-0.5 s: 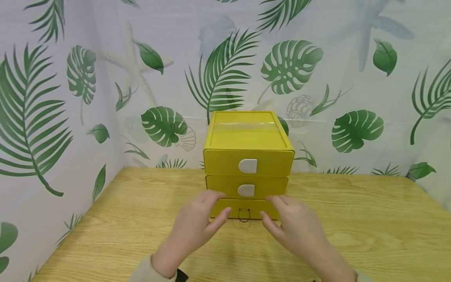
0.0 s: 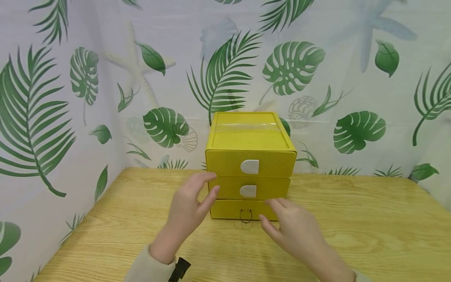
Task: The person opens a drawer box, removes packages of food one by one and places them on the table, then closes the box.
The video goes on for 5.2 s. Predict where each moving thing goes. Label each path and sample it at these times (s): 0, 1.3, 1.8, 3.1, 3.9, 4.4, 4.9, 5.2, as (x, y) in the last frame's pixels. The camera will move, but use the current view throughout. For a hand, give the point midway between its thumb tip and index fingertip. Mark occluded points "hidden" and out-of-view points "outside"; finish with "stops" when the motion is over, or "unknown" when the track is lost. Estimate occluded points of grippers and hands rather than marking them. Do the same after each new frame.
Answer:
left hand: (225, 178) (211, 150) (213, 145) stops
right hand: (266, 205) (264, 206) (264, 207) (251, 176) (253, 168) (247, 164) stops

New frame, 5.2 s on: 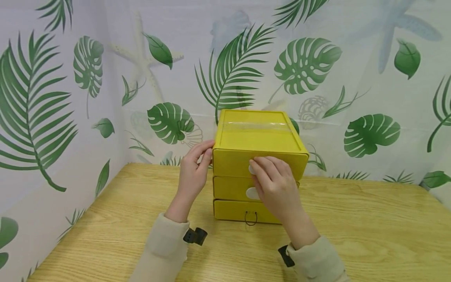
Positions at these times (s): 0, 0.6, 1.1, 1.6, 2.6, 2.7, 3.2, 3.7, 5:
yellow top drawer with white tab: (260, 164) (261, 164) (261, 164) (260, 164) (261, 167) (261, 168) (261, 172) (262, 177) (265, 197)
right hand: (256, 164) (256, 164) (256, 164) (257, 165) (255, 170) (256, 171) (257, 177) (259, 183) (260, 206)

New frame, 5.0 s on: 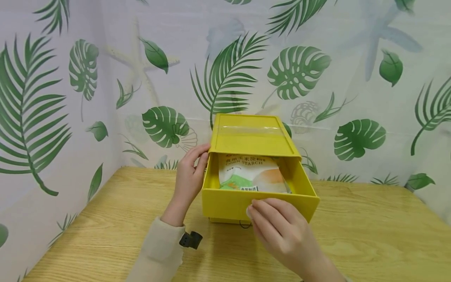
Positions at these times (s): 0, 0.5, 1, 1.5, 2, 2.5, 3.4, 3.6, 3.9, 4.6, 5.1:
yellow top drawer with white tab: (259, 197) (259, 198) (259, 199) (259, 200) (259, 205) (261, 210) (262, 222) stops

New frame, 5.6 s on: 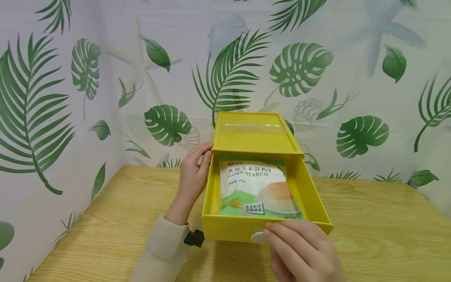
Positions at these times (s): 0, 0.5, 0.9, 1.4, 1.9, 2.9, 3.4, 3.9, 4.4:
white and green corn starch bag: (259, 189) (259, 189) (259, 189) (259, 189) (254, 189) (249, 189) (247, 187) (248, 186) (251, 186)
right hand: (269, 232) (287, 209) (290, 186) (289, 192) (286, 193) (277, 189) (269, 185) (265, 183) (268, 176)

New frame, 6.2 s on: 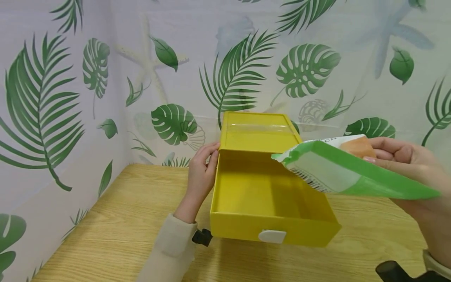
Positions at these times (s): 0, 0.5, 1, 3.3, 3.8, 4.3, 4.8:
white and green corn starch bag: (345, 166) (380, 161) (389, 163) (359, 230) (357, 235) (356, 240) (351, 240)
right hand: (360, 153) (394, 147) (412, 151) (365, 212) unknown

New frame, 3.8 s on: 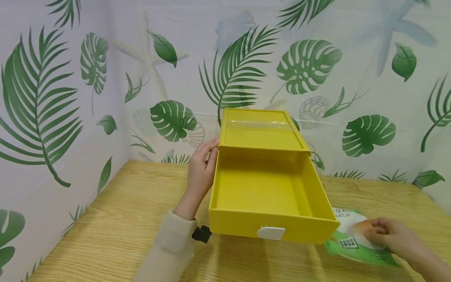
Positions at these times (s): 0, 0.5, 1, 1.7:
white and green corn starch bag: (356, 233) (355, 238) (350, 237) (342, 239)

